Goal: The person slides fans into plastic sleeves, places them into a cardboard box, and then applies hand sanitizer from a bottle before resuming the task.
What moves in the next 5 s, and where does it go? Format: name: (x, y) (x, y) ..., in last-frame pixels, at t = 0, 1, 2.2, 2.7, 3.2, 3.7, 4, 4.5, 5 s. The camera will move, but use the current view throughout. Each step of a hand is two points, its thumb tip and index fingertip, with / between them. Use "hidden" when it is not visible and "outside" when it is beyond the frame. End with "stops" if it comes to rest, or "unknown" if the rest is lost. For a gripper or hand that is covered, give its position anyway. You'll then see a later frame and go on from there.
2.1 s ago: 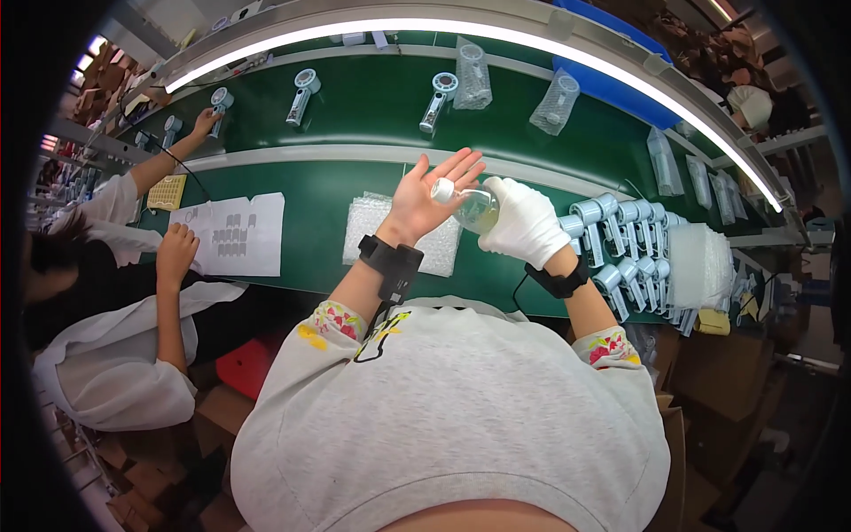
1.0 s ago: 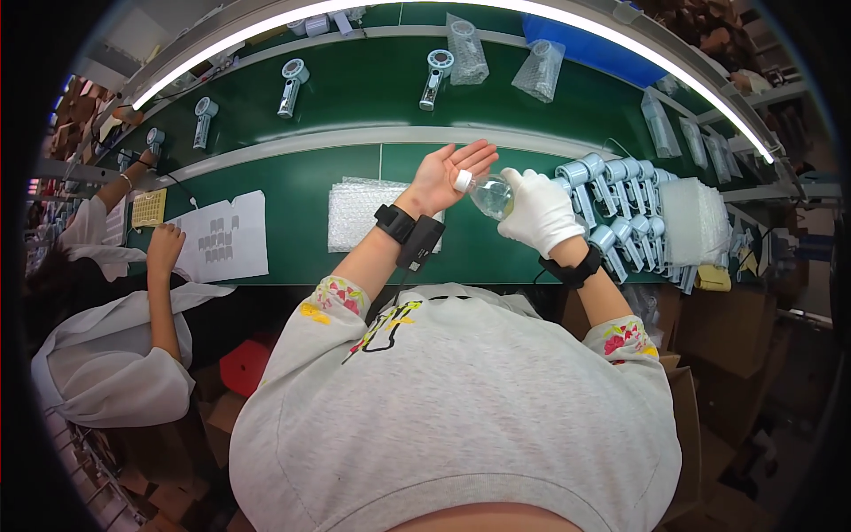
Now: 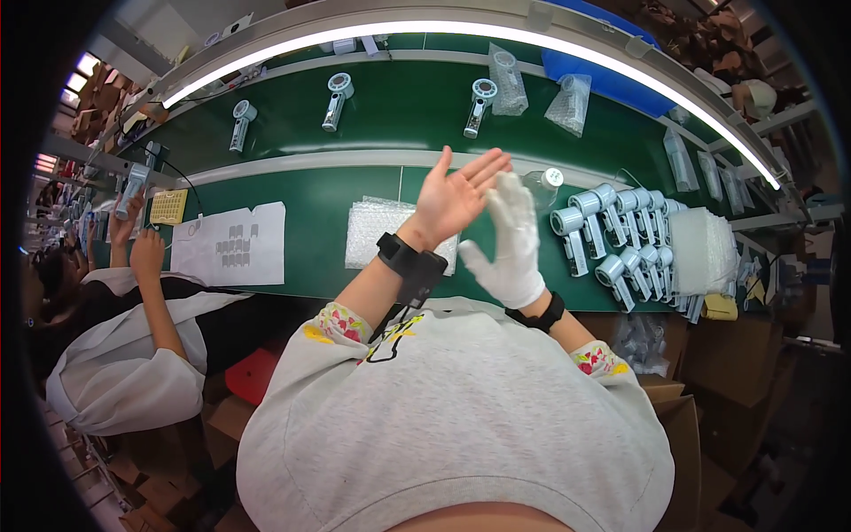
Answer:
clear plastic bottle with white cap: (539, 188) (539, 188) (506, 215) (492, 197) (487, 217) (501, 207) (508, 204) (539, 181) (533, 198)
left hand: (441, 155)/(492, 149) (361, 142)/(430, 119) (452, 152)/(495, 158) (423, 157)/(471, 155) unknown
right hand: (474, 231)/(503, 181) (383, 190)/(375, 143) (500, 182)/(509, 176) (492, 219)/(501, 192) (511, 238)/(511, 216) (518, 219)/(516, 196) (526, 217)/(523, 195) (513, 189)/(544, 171) (512, 247)/(530, 218)

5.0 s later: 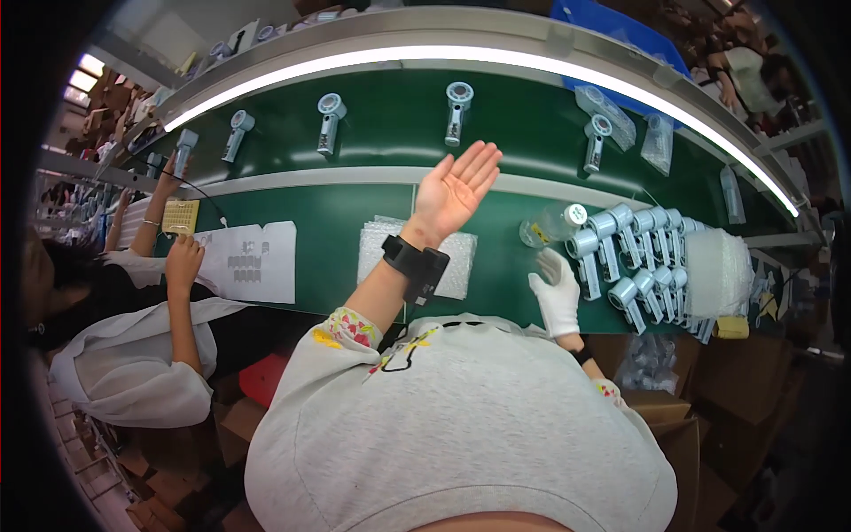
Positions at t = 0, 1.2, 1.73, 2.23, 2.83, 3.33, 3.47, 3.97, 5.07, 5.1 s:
light blue handheld fan: (596, 141) (596, 141) (596, 141) (620, 171) (491, 264) (440, 214) (423, 193) (481, 136) (489, 111) (489, 111)
light blue handheld fan: (456, 112) (456, 112) (456, 112) (456, 112) (456, 112) (456, 112) (456, 112) (456, 112) (352, 179) (373, 187)
bubble wrap sleeve: (412, 261) (412, 261) (412, 261) (412, 261) (408, 258) (403, 202) (382, 188) (475, 135) (491, 114) (491, 114)
left hand: (455, 155)/(485, 143) (461, 216)/(494, 244) (606, 296)/(633, 291) (424, 272)/(411, 267) (430, 252)/(431, 255) (407, 244)/(409, 242) (393, 216)/(393, 212) (398, 231)/(398, 211) (346, 182)/(370, 169) (355, 192)/(382, 184)
right hand: (526, 274)/(546, 244) (455, 207)/(443, 161) (604, 226)/(588, 208) (608, 168)/(624, 163) (504, 298)/(507, 279) (448, 243)/(431, 257) (440, 205)/(399, 217) (479, 141)/(474, 143) (314, 220)/(351, 153) (316, 220)/(344, 155)

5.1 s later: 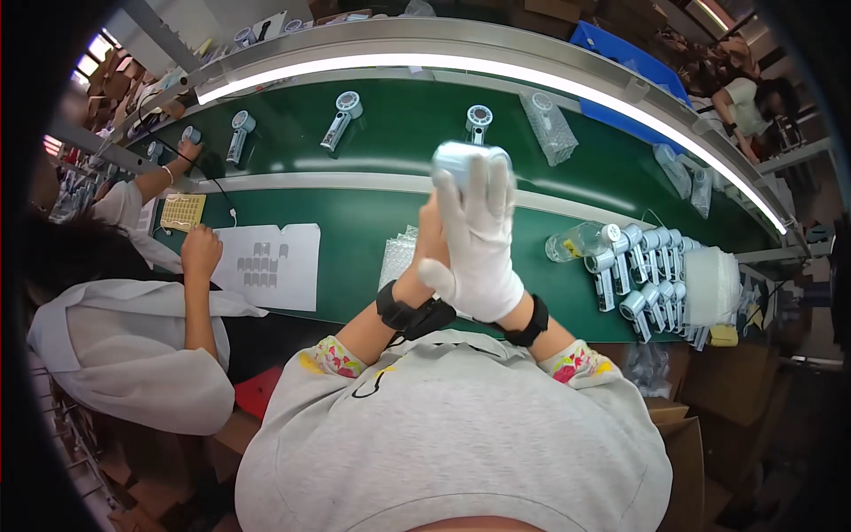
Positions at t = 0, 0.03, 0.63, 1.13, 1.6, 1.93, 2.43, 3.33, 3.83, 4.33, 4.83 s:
light blue handheld fan: (465, 170) (467, 184) (506, 218) (511, 274) (460, 267) (493, 197) (482, 138) (590, 131) stops
light blue handheld fan: (479, 124) (479, 124) (479, 124) (479, 124) (479, 124) (479, 124) (479, 124) (507, 277) (555, 210) (530, 239) (470, 280)
bubble wrap sleeve: (403, 263) (403, 263) (403, 263) (430, 266) (437, 254) (490, 187) (480, 137) (591, 132) stops
left hand: (440, 175)/(444, 168) (446, 187)/(454, 185) (475, 194)/(481, 187) (462, 277)/(455, 273) (474, 274)/(471, 272) (472, 205)/(471, 198) (445, 231)/(446, 220) (499, 208)/(508, 226) (535, 213)/(514, 211) (467, 272)/(460, 274) (444, 265)/(441, 267)
right hand: (423, 205)/(470, 144) (422, 206)/(461, 146) (502, 195)/(500, 185) (500, 294)/(501, 290) (469, 295)/(475, 289) (522, 219)/(493, 239) (486, 140)/(492, 140) (518, 197)/(529, 173) (534, 213)/(512, 184) (519, 231)/(509, 239) (481, 301)/(488, 287)

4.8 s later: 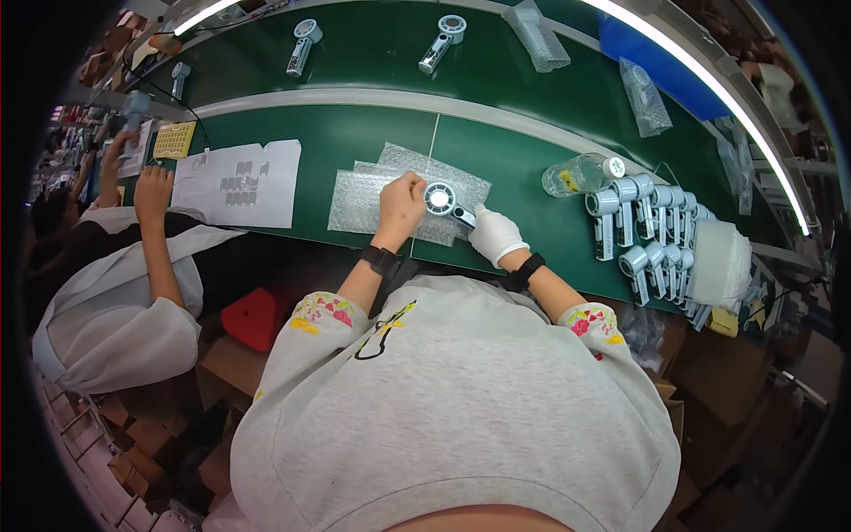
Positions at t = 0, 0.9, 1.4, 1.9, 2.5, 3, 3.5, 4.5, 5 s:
light blue handheld fan: (451, 205) (471, 129) (450, 71) (434, 33) stops
light blue handheld fan: (443, 43) (443, 43) (443, 43) (545, 46) (562, 131) (492, 154) (439, 203) (503, 146) (500, 117)
bubble wrap sleeve: (428, 181) (470, 122) (391, 65) (433, 35) stops
bubble wrap sleeve: hidden (418, 176) (418, 176) (418, 176) (418, 176) (421, 187) (429, 182) (489, 120) (490, 103)
left hand: (426, 187)/(424, 189) (495, 211)/(493, 204) (422, 50)/(410, 39) (495, 122)/(489, 99) (498, 180)/(491, 129) (440, 203)/(429, 201) (417, 191)/(415, 189) (512, 164)/(484, 136) (475, 116)/(473, 124)
right hand: (465, 231)/(475, 216) (475, 151)/(447, 161) (506, 126)/(481, 137) (491, 138)/(523, 99) (504, 96)/(502, 87) (485, 169)/(476, 174) (467, 225)/(470, 217) (509, 134)/(471, 137) (521, 129)/(476, 141)

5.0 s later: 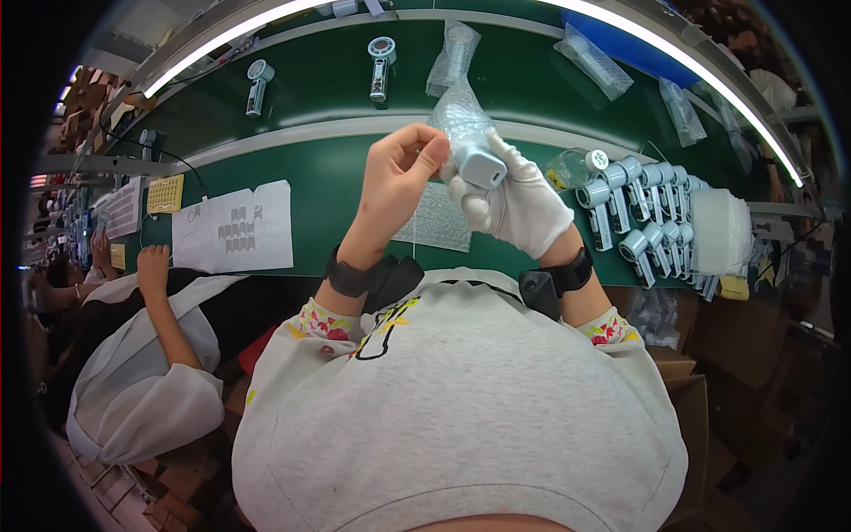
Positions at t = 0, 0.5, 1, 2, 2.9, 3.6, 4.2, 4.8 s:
light blue handheld fan: (471, 146) (429, 148) (338, 97) (462, 52) stops
light blue handheld fan: (380, 66) (380, 66) (380, 66) (476, 163) (489, 189) (528, 179) (520, 203) (454, 218)
bubble wrap sleeve: (463, 126) (425, 149) (335, 104) (439, 55) stops
bubble wrap sleeve: (428, 217) (428, 217) (428, 217) (428, 217) (428, 217) (428, 217) (411, 213) (398, 210)
left hand: (451, 142)/(451, 149) (473, 206)/(462, 192) (383, 83)/(362, 74) (460, 219)/(437, 174) (481, 107)/(490, 117) (564, 230)/(570, 197) (458, 213)/(450, 216) (442, 199)/(443, 197)
right hand: (498, 146)/(457, 165) (467, 150)/(441, 168) (461, 187)/(457, 188) (461, 145)/(449, 145) (488, 115)/(488, 90) (539, 183)/(516, 179) (523, 182)/(506, 189) (460, 228)/(469, 213)

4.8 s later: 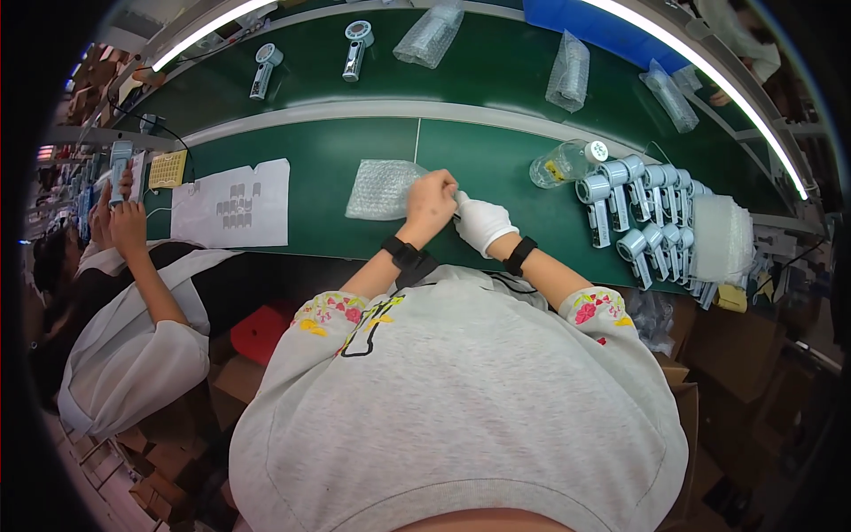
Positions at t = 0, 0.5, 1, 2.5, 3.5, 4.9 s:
light blue handheld fan: (452, 202) (417, 149) (366, 151) (348, 32) stops
light blue handheld fan: (355, 49) (355, 49) (355, 49) (355, 49) (355, 49) (445, 170)
bubble wrap sleeve: (395, 190) (408, 142) (364, 147) (351, 34) stops
bundle of bubble wrap sleeves: (722, 239) (722, 239) (722, 239) (725, 210) (271, 126) (310, 166)
left hand: (440, 182)/(441, 180) (401, 155)/(399, 160) (381, 191)/(379, 163) (431, 84)/(420, 68) (287, 156)/(265, 135) (417, 140)/(454, 175)
right hand: (457, 212)/(467, 198) (444, 179)/(429, 173) (477, 216)/(477, 206) (712, 234)/(730, 234) (422, 184)/(444, 169) (390, 97)/(430, 36)

